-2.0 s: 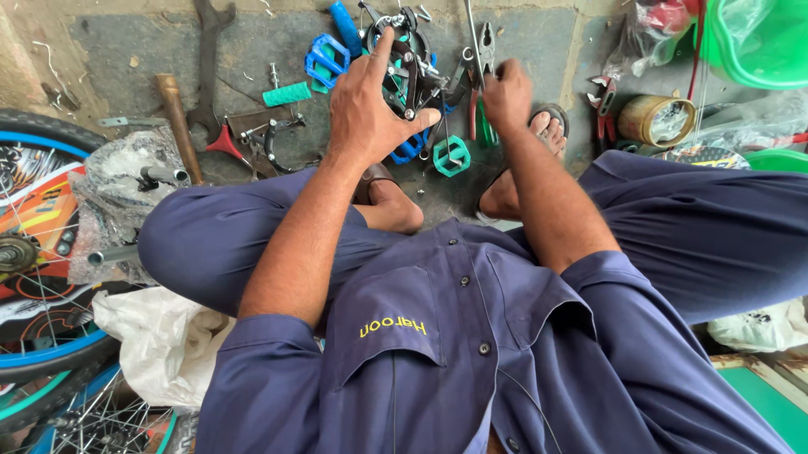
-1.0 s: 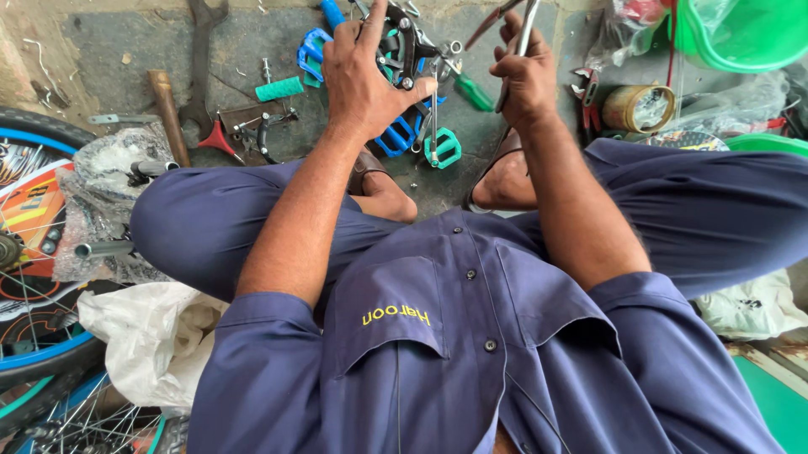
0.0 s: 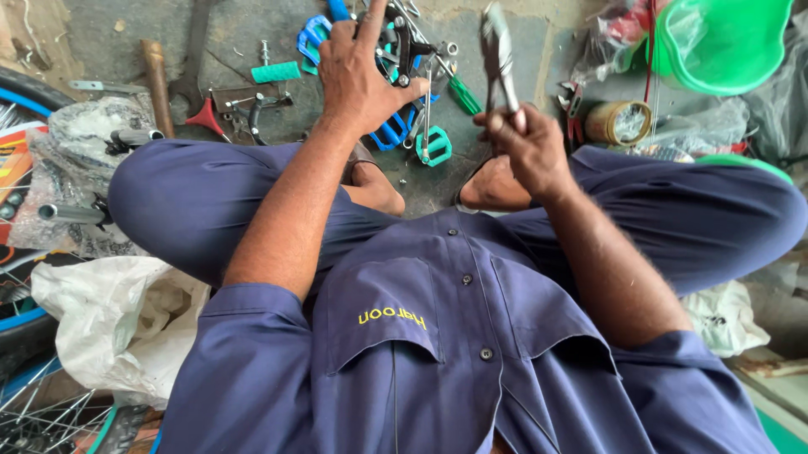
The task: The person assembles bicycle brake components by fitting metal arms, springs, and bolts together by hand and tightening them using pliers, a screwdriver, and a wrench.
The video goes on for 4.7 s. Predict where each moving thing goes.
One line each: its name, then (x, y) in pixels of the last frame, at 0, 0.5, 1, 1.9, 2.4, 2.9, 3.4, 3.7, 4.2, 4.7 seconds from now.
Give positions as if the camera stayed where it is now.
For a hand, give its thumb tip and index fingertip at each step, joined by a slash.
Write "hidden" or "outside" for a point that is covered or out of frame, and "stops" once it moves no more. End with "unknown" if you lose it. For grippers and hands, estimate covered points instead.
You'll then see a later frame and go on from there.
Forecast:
red-handled pliers: (497, 61) (461, 79) (455, 88) (453, 91) stops
left hand: (422, 88)/outside (426, 102)/(389, 2) (397, 98)/outside (389, 96)/outside (396, 103)/outside (389, 95)/outside (383, 87)/outside (392, 89)/outside (392, 90)/outside (391, 100)/(373, 5)
right hand: (490, 118)/(481, 114) (470, 130)/(471, 113) (464, 143)/(478, 145) (458, 147)/(473, 152) (455, 147)/(466, 149) (456, 143)/(472, 153) (455, 144)/(476, 158) (457, 146)/(471, 154) (457, 145)/(471, 153) (455, 152)/(477, 163)

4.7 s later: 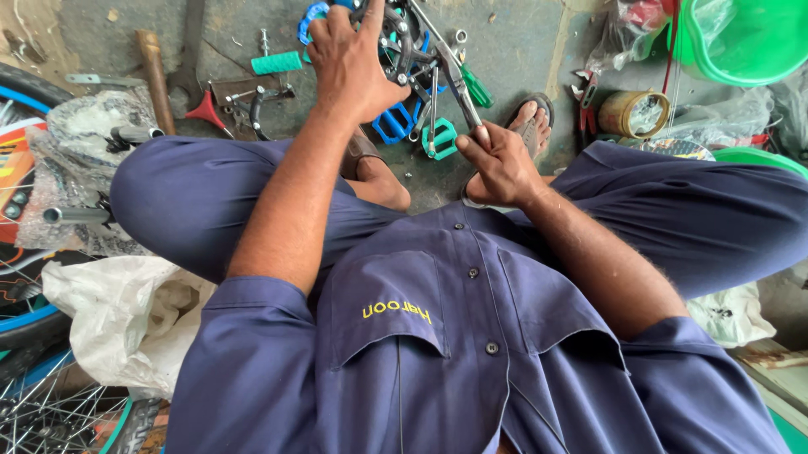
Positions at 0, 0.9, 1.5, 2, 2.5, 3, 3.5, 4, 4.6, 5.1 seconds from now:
black bicycle brake caliper: (400, 38) (400, 41) (408, 37) (415, 42) (424, 75) (390, 20) (372, 12) outside outside outside
red-handled pliers: (458, 86) (460, 87) (492, 69) (454, 50) stops
green-handled screwdriver: (451, 55) (451, 55) (451, 55) (451, 55) (451, 55) (451, 55) (457, 54) (461, 93) hidden hidden
left hand: (394, 92)/outside (401, 85)/outside (415, 81)/outside (425, 83)/outside (423, 81)/(420, 51) (402, 30)/(375, 18) (389, 17)/outside outside (370, 1)/outside (373, 3)/outside
right hand: (460, 144)/(483, 155) (462, 138)/(484, 151) (482, 93)/(481, 104) (454, 58)/(445, 48) (458, 62)/(457, 43) (467, 124)/(477, 85) (472, 118)/(481, 76) (505, 137)/(515, 106) (487, 181)/(483, 147) (486, 185)/(474, 156)

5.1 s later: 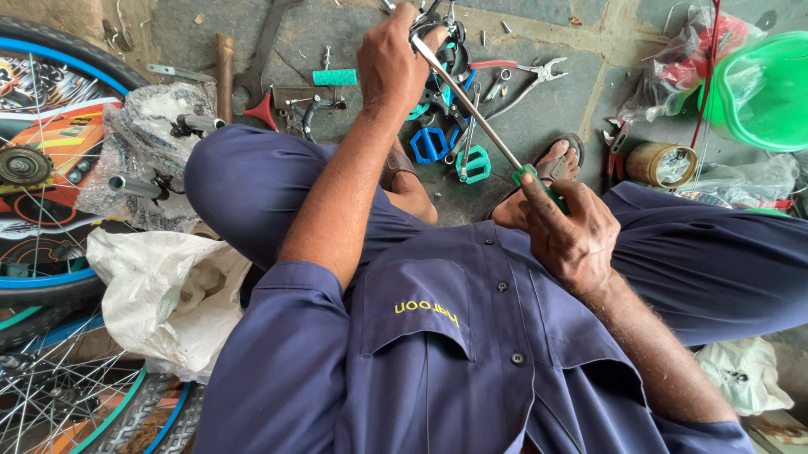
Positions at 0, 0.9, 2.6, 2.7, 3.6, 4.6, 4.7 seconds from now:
black bicycle brake caliper: (425, 25) (433, 29) hidden (501, 66) (466, 59) (468, 138) (472, 129)
green-handled screwdriver: hidden (509, 133) (575, 80) stops
silver ring wrench: (470, 134) (470, 134) (470, 134) (470, 134) (468, 130) (519, 152) (545, 138)

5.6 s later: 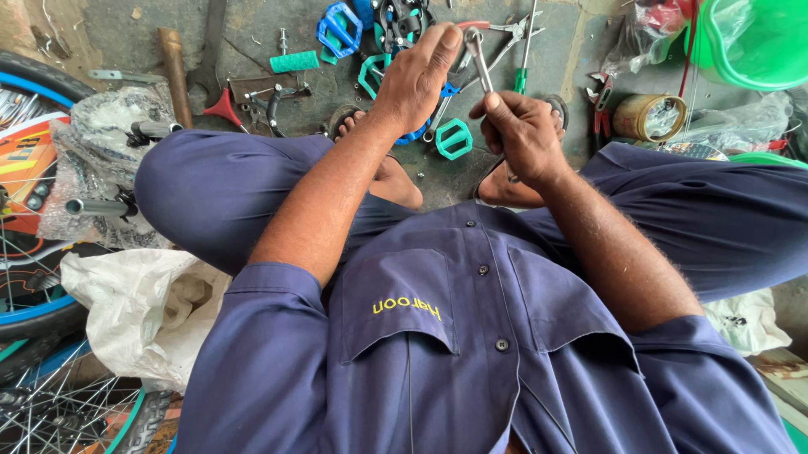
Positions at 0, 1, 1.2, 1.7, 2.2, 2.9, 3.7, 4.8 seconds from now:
black bicycle brake caliper: (454, 53) (458, 110) (477, 116) (473, 120) (481, 87) (457, 63) (462, 71) (467, 81)
silver ring wrench: (490, 88) (536, 103) (506, 120) (495, 134) (516, 96) (519, 87) (486, 102) (508, 112)
left hand: (452, 38)/(472, 26) (473, 168)/(468, 104) (484, 175)/(489, 109) (485, 173)/(490, 86) (474, 92)/(492, 60) (455, 49)/(471, 58) (459, 54)/(470, 45) (462, 66)/(475, 60)
right hand: (487, 99)/(474, 116) (500, 130)/(523, 122) (477, 123)/(490, 104) (489, 126)/(475, 107) (509, 79)/(512, 55) (495, 95)/(509, 66) (470, 92)/(468, 105) (479, 92)/(477, 64)

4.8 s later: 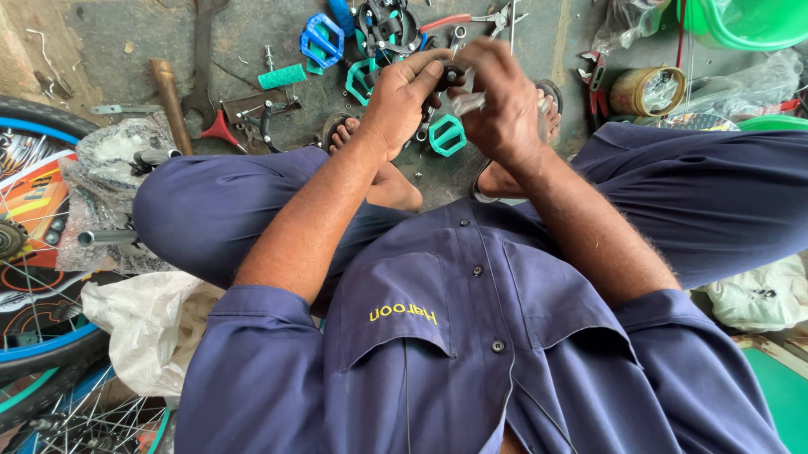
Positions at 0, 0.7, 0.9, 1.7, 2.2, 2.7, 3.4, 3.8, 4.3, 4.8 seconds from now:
black bicycle brake caliper: (449, 78) (435, 59) (440, 61) (437, 62) (434, 63) (433, 57) (439, 55) (432, 60) (439, 66) (439, 59)
silver ring wrench: (492, 106) (536, 121) (548, 84) (502, 40) (515, 61) (470, 77) (501, 84) (523, 73) (545, 20) (549, 41)
left hand: (442, 64)/(456, 57) (426, 41)/(443, 40) (431, 44)/(446, 37) (440, 48)/(442, 36) (435, 49)/(435, 36) (432, 47)/(437, 37) (441, 48)/(446, 36) (441, 45)/(447, 46) (449, 50)/(452, 46) (442, 33)/(446, 32)
right hand: (461, 89)/(455, 62) (467, 110)/(490, 98) (467, 91)/(479, 90) (452, 77)/(465, 75) (447, 74)/(463, 82) (449, 65)/(452, 85) (456, 67)/(460, 80) (443, 79)/(461, 84) (461, 76)/(471, 76) (455, 85)/(476, 77)

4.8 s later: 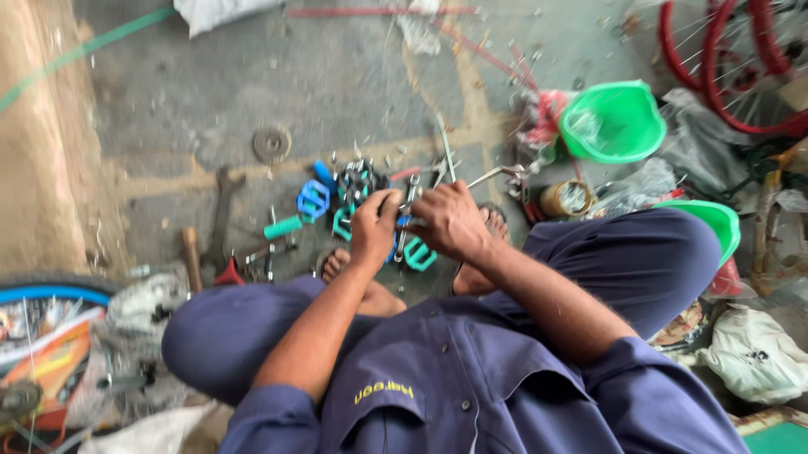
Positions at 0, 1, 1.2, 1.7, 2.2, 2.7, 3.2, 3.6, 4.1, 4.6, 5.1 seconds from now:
black bicycle brake caliper: (396, 209) (384, 204) (390, 214) (403, 237) (411, 238) (411, 222) (392, 216) stops
silver ring wrench: (467, 185) (488, 223) (479, 226) (482, 225) (477, 217) (456, 222) (485, 235) (444, 178) (444, 195) (423, 229) (413, 247)
left hand: (394, 194)/(398, 192) (365, 189)/(389, 202) (374, 193)/(394, 208) (409, 225)/(409, 233) (398, 211)/(436, 241) (383, 202)/(416, 208) (385, 201)/(404, 201) (391, 204)/(399, 199) (387, 205)/(392, 199) stops
right hand: (411, 224)/(424, 216) (434, 213)/(444, 210) (428, 224)/(434, 219) (434, 244)/(432, 242) (432, 243)/(416, 232) (425, 222)/(425, 202) (428, 229)/(441, 216) (407, 223)/(412, 221) (402, 220)/(418, 222) (402, 225)/(404, 232) (398, 219)/(404, 224)

